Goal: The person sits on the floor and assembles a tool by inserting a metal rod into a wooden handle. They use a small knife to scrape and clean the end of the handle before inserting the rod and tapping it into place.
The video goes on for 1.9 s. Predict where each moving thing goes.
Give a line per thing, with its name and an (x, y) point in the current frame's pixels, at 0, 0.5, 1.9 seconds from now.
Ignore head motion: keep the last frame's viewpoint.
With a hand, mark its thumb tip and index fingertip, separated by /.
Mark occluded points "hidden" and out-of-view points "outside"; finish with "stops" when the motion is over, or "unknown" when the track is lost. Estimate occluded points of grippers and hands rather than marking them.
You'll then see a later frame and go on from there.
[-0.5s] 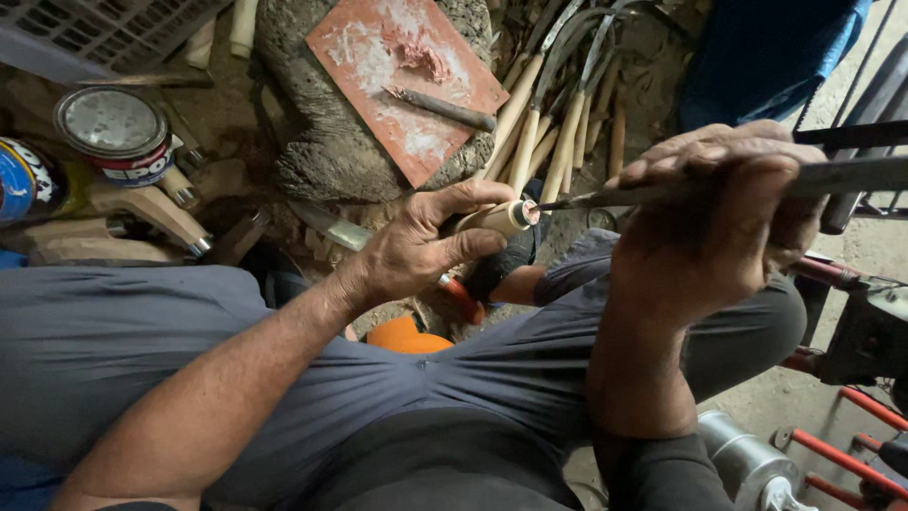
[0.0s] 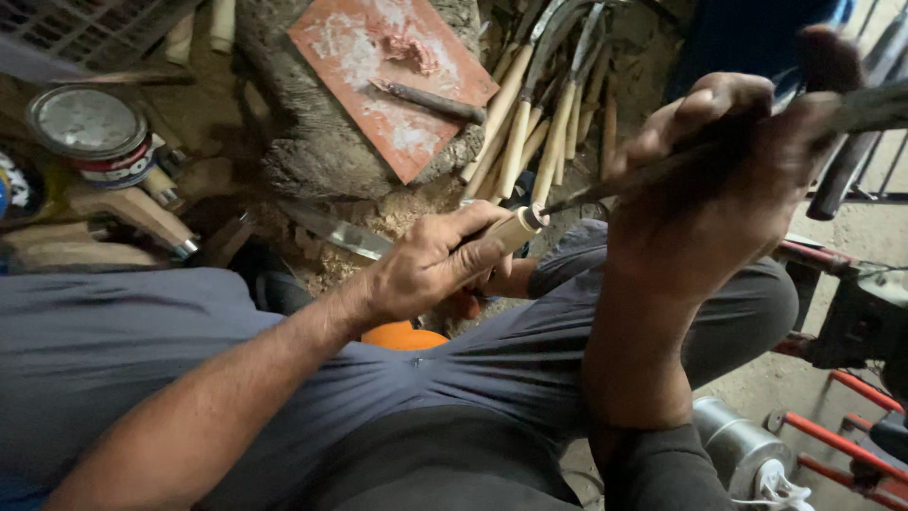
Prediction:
light wooden handle with metal ferrule: (502, 236) (511, 261) (515, 268)
curved metal sickle blade with tang: (745, 145) (755, 140) (749, 90)
left hand: (499, 246)/(525, 232) (516, 272)/(532, 252) (524, 283)/(531, 280)
right hand: (828, 119)/(729, 115) (833, 130)/(736, 140) (833, 64)/(755, 88)

